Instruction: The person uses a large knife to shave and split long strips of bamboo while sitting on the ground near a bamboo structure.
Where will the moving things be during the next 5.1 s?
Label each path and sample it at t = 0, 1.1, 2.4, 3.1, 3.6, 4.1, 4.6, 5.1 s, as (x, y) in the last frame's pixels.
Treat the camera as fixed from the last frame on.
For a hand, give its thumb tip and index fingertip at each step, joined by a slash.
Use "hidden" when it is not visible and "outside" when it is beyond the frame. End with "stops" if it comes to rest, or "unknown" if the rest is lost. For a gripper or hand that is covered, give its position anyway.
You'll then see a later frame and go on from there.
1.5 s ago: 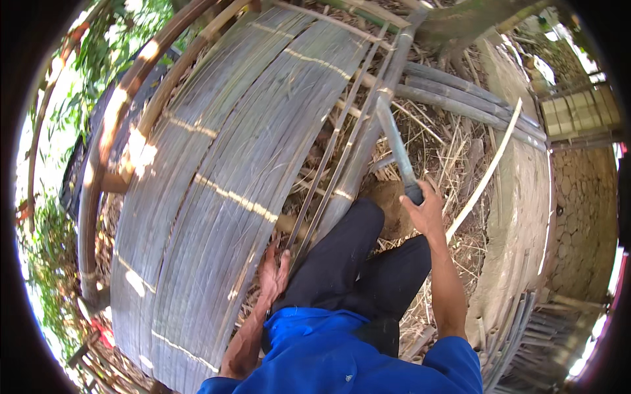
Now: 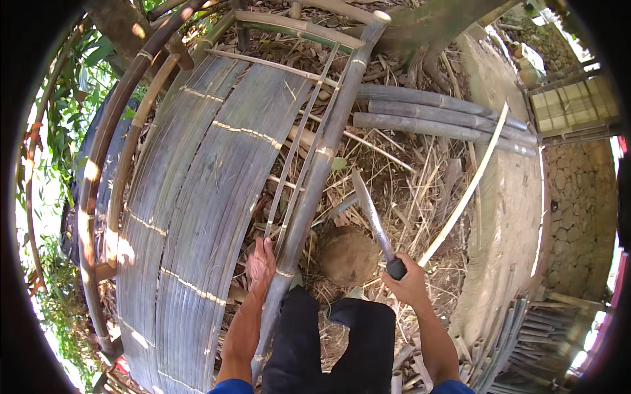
large knife with black handle: (377, 222) (348, 72) (326, 33) (248, 129) stops
long gray bamboo slat: (293, 153) (311, 171) (333, 160) (335, 153) (333, 113) (333, 113) (333, 113) (316, 161)
left hand: (269, 240)/(266, 245) (305, 255)/(271, 242) (309, 274)/(278, 266) (308, 200)/(293, 199) (312, 47)/(305, 55) (301, 27)/(302, 32) (304, 30)/(303, 36) (321, 149)/(316, 153)
right hand: (383, 275)/(393, 261) (402, 97)/(401, 79) (357, 36)/(359, 36) (288, 125)/(276, 115) (335, 51)/(337, 40) (335, 51)/(332, 44) (334, 52)/(331, 44) (342, 49)/(344, 36)

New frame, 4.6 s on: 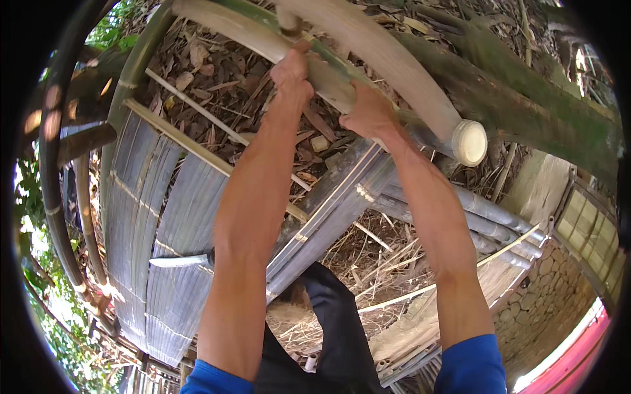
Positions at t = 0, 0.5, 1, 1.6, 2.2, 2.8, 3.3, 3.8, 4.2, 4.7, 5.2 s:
large knife with black handle: (185, 261) (185, 261) (185, 261) (185, 261) (215, 212) (229, 290) (308, 357) (310, 341) (295, 359) (298, 383) (295, 374)
long bamboo strip with pale inner face: hidden hidden hidden hidden hidden hidden (195, 327) (198, 297) (195, 322) (217, 368) (249, 379)
long gray bamboo slat: (301, 231) (266, 276) (226, 317) (233, 316) (247, 307) (223, 323) (235, 332) stops
short split-bamboo crosspiece: (291, 57) (309, 22) (298, 26) stops
left hand: (306, 43)/(306, 50) (263, 298)/(259, 295) (214, 344)/(210, 345) (210, 334)/(211, 332) (213, 335)/(208, 329) (211, 343)/(208, 339) (204, 339)/(199, 338) (184, 311)/(181, 308) (189, 323)/(186, 321) (193, 364)/(197, 358) (240, 383)/(251, 385)
right hand: (345, 119)/(353, 84) (371, 92)/(390, 62) (255, 299)/(250, 292) (210, 329)/(202, 325) (255, 247)/(241, 220) (250, 312)/(259, 304) (304, 372)/(313, 367) (298, 355)/(308, 352) (281, 368)/(291, 366) (272, 379)/(280, 375) (302, 375)/(301, 372)

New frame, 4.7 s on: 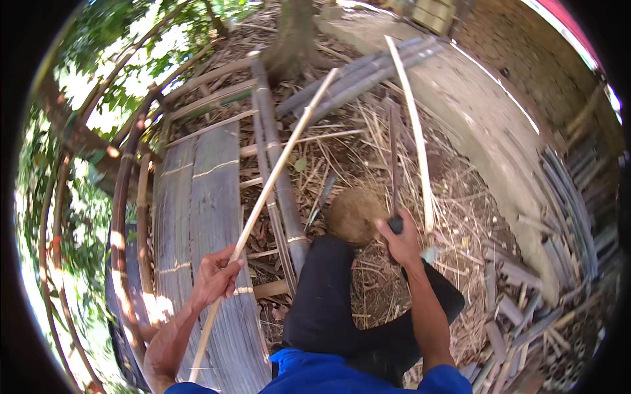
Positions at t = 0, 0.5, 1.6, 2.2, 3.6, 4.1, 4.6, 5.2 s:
large knife with black handle: (394, 172) (430, 228) (383, 283) (393, 262) (391, 245) (403, 261) (375, 269) (350, 239)
long bamboo strip with pale inner face: (260, 205) (327, 211) (287, 241) (325, 236) (384, 267) (368, 235) (275, 232) (312, 243)
left hand: (243, 261)/(245, 245) (313, 217)/(331, 205) (79, 299)/(120, 276) (227, 332)/(304, 246) (336, 379)/(368, 333) (314, 305)/(338, 258) (102, 275)/(160, 251) (222, 316)/(271, 275)
right hand: (383, 221)/(390, 213) (429, 209)/(424, 210) (382, 290)/(390, 275) (393, 283)/(404, 265) (394, 274)/(400, 270) (400, 265)/(407, 260) (375, 279)/(383, 273) (358, 256)/(364, 255)

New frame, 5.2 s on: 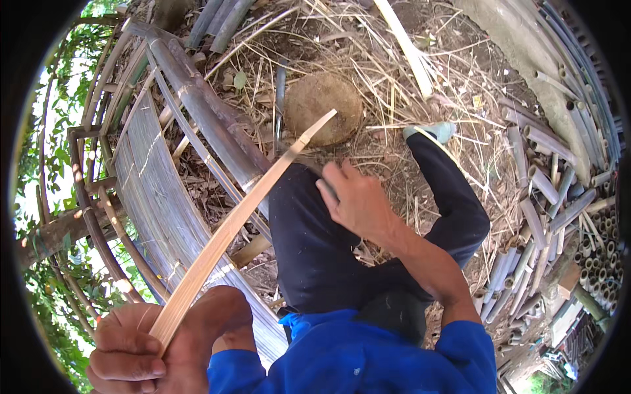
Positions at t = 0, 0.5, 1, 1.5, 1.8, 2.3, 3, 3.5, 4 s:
large knife with black handle: (308, 164) (350, 148) (197, 185) (252, 193) (262, 168) (304, 125) (350, 129) (220, 177) (210, 210)
long bamboo strip with pale inner face: (222, 239) (205, 245) (200, 268) (209, 249) (212, 229) (221, 205) (196, 214) (214, 261) (217, 253)
left hand: outside outside/(122, 390) outside/(148, 376) outside/(142, 373) (116, 389)/(133, 368) (100, 373)/(116, 358) (96, 370)/(102, 343) outside/(158, 382) outside/(158, 388)
right hand: (323, 190)/(330, 185) (354, 175)/(364, 165) (288, 247)/(293, 230) (308, 209)/(312, 202) (308, 196)/(317, 188) (327, 162)/(333, 157) (364, 164)/(372, 158) (295, 232)/(303, 220) (304, 227)/(312, 225)

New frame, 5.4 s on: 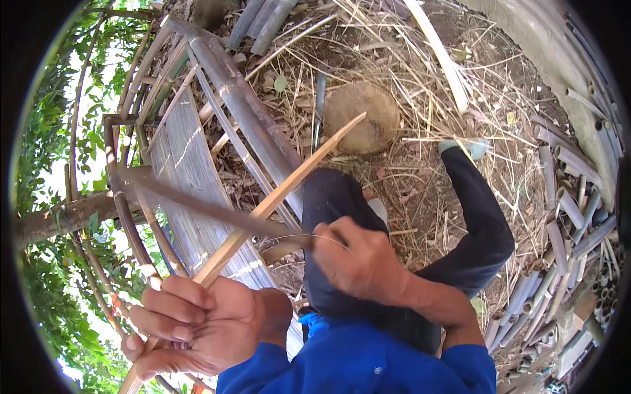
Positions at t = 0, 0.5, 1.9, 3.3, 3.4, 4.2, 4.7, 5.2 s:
large knife with black handle: (225, 214) (258, 201) (213, 257) (262, 202) (323, 145) (422, 162) (471, 74) (348, 157)
long bamboo strip with pale inner face: (242, 234) (245, 228) (257, 233) (256, 218) (259, 211) (194, 84) (230, 33) (364, 151)
left hand: (144, 381)/(146, 346) (138, 367)/(151, 338) (157, 389)/(167, 353) (137, 372)/(150, 343) (134, 367)/(147, 340) (218, 90)/(231, 62) (231, 61)/(240, 31) (333, 198)/(359, 181)
right hand: (325, 241)/(327, 236) (336, 218)/(342, 215) (316, 256)/(315, 246) (341, 200)/(347, 195) (352, 183)/(356, 176) (415, 165)/(423, 159) (470, 129)/(479, 133) (390, 202)/(427, 192)

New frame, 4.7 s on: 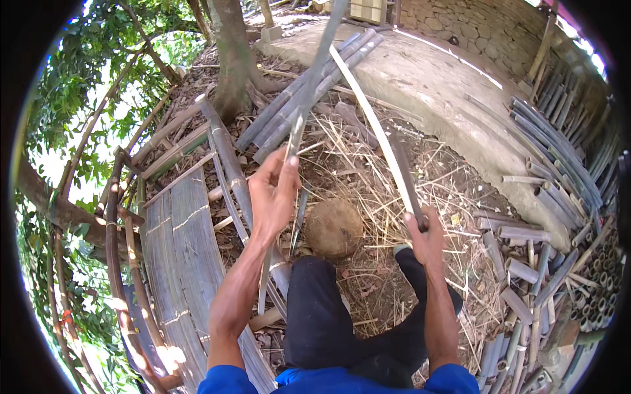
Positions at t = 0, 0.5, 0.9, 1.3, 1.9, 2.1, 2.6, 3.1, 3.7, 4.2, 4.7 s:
large knife with black handle: (407, 182) (336, 227) (346, 222) (396, 160) (363, 229) (456, 168) (334, 281) (347, 239) (385, 195) (387, 237) (334, 267)
long bamboo strip with pale inner face: (294, 146) (347, 219) (356, 223) (355, 228) (348, 236) (357, 237) (357, 227) (337, 240) (346, 244) (370, 245) (352, 234)
left hand: (293, 161)/(296, 146) (329, 244)/(343, 238) (326, 274)/(337, 268) (321, 303)/(326, 295) (324, 301)/(330, 291) (310, 315)/(317, 308) (333, 296)/(335, 289) (316, 299)/(322, 288) (313, 321)/(317, 302) (327, 310)/(331, 295) (328, 285)/(335, 270)
right hand: (407, 215)/(414, 218) (360, 251)/(381, 251) (369, 248)/(387, 249) (416, 195)/(428, 209) (385, 237)/(403, 237) (445, 202)/(446, 207) (350, 291)/(374, 281) (368, 263)/(386, 258) (392, 224)/(405, 233) (366, 229)/(370, 235) (358, 275)/(376, 267)

